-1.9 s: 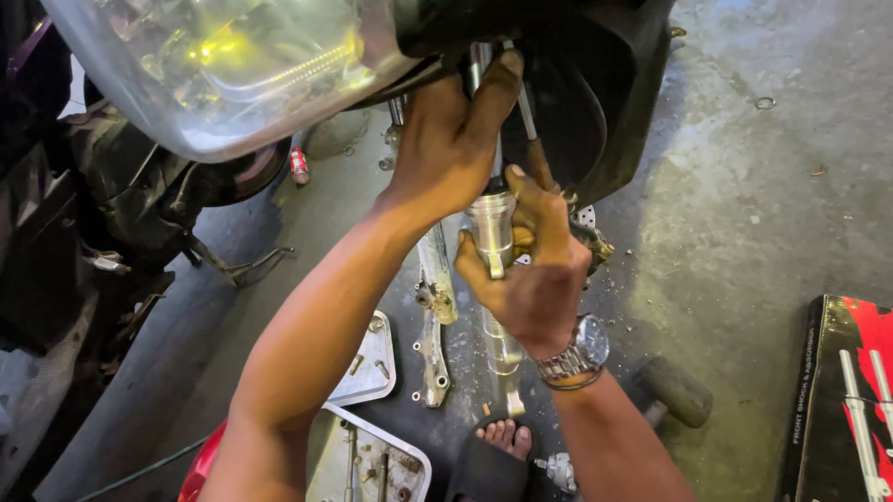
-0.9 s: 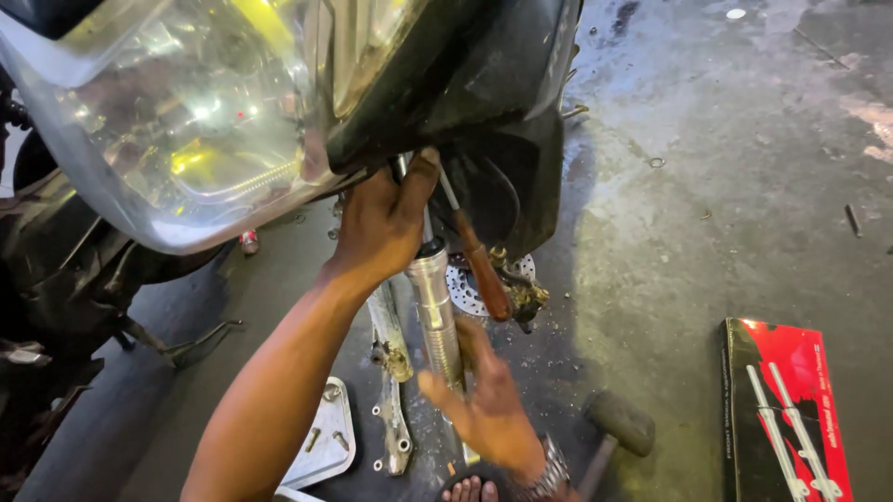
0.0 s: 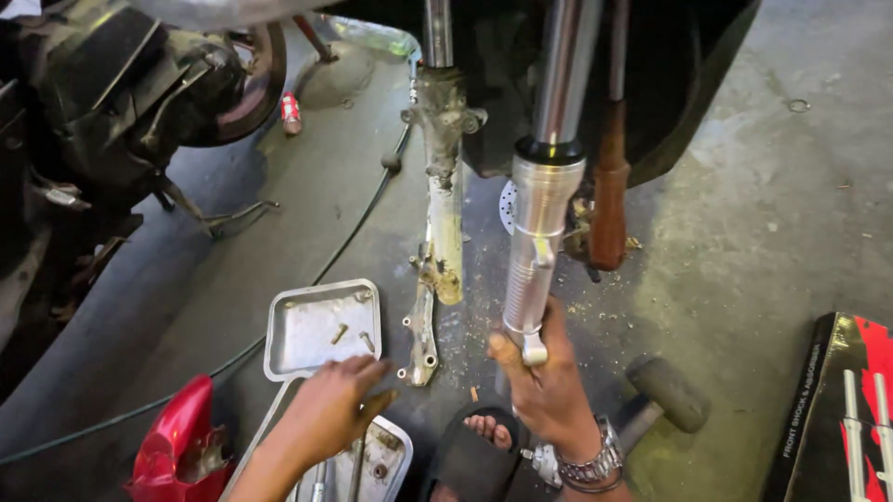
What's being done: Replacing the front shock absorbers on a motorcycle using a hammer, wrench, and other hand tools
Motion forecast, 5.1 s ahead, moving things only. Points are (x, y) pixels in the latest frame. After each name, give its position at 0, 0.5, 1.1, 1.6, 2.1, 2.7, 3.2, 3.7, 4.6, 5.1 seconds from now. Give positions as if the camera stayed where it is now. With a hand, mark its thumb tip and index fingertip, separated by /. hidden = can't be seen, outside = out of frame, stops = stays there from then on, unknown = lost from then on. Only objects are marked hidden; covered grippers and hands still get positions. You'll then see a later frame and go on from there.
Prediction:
new silver front shock absorber: (539, 230) (550, 226) (531, 230) (519, 231) (521, 225) (511, 230) (512, 233) (521, 234) (537, 234) (543, 229)
left hand: (393, 395)/(393, 367) (387, 380)/(385, 356) (422, 346)/(420, 333) (437, 348)/(435, 337) (443, 336)/(440, 322) (462, 151)/(454, 69) (549, 41)/(527, 2) (461, 27)/outside (416, 1)/outside (520, 26)/outside
right hand: (494, 339)/(508, 316) (499, 336)/(513, 311) (498, 336)/(514, 303) (495, 330)/(512, 292) (497, 327)/(509, 294) (496, 334)/(505, 299) (497, 339)/(508, 319) (504, 338)/(513, 311) (518, 327)/(523, 297) (519, 332)/(522, 298)

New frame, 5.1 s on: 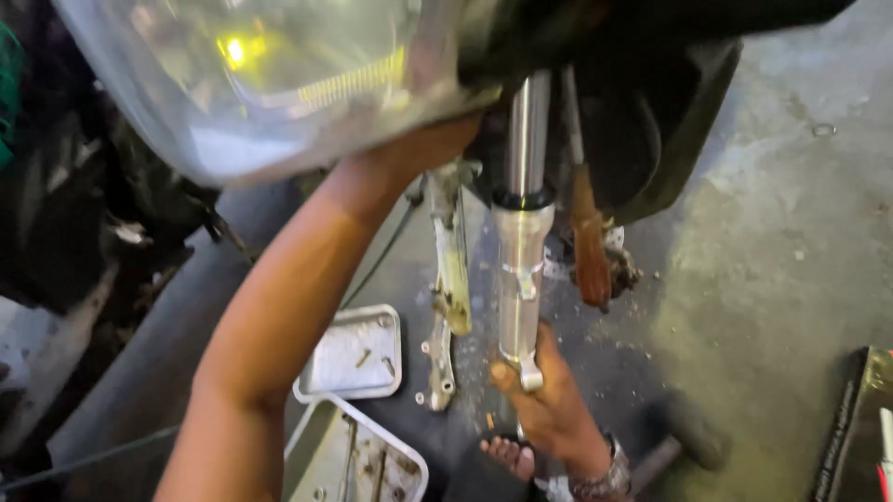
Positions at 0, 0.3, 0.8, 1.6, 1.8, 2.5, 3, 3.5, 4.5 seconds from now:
screwdriver with reddish-brown handle: (582, 188) (582, 188) (582, 188) (582, 188) (582, 188) (582, 188) (582, 188) (589, 177) (604, 174)
left hand: (490, 83)/(463, 21) (525, 88)/(518, 53) (530, 97)/(515, 90) (505, 149)/(473, 100) (492, 196)/(468, 103) (512, 173)/(532, 168) (507, 150)/(514, 113) (511, 134)/(536, 165) (517, 140)/(518, 180)
right hand: (497, 364)/(505, 330) (492, 373)/(496, 313) (483, 367)/(491, 314) (484, 364)/(493, 312) (483, 361)/(493, 314) (479, 358)/(497, 332) (580, 373)/(603, 304) (575, 232)/(599, 244) (601, 237)/(606, 222)

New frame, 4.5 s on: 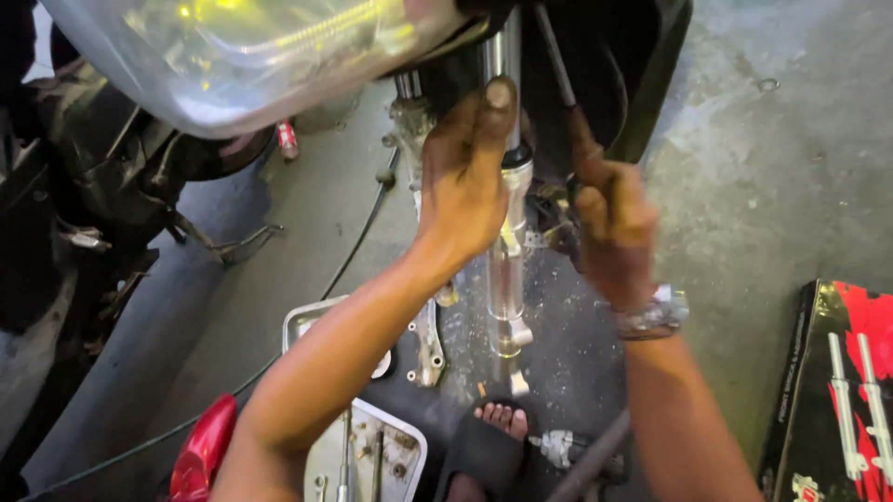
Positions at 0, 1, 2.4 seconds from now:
new silver front shock absorber: (509, 234) (504, 233) (615, 236)
screwdriver with reddish-brown handle: (580, 131) (587, 300) outside
left hand: (498, 98)/(500, 141) (486, 88)/(499, 98) outside
right hand: (579, 196)/(583, 182) (579, 334)/(581, 337) outside

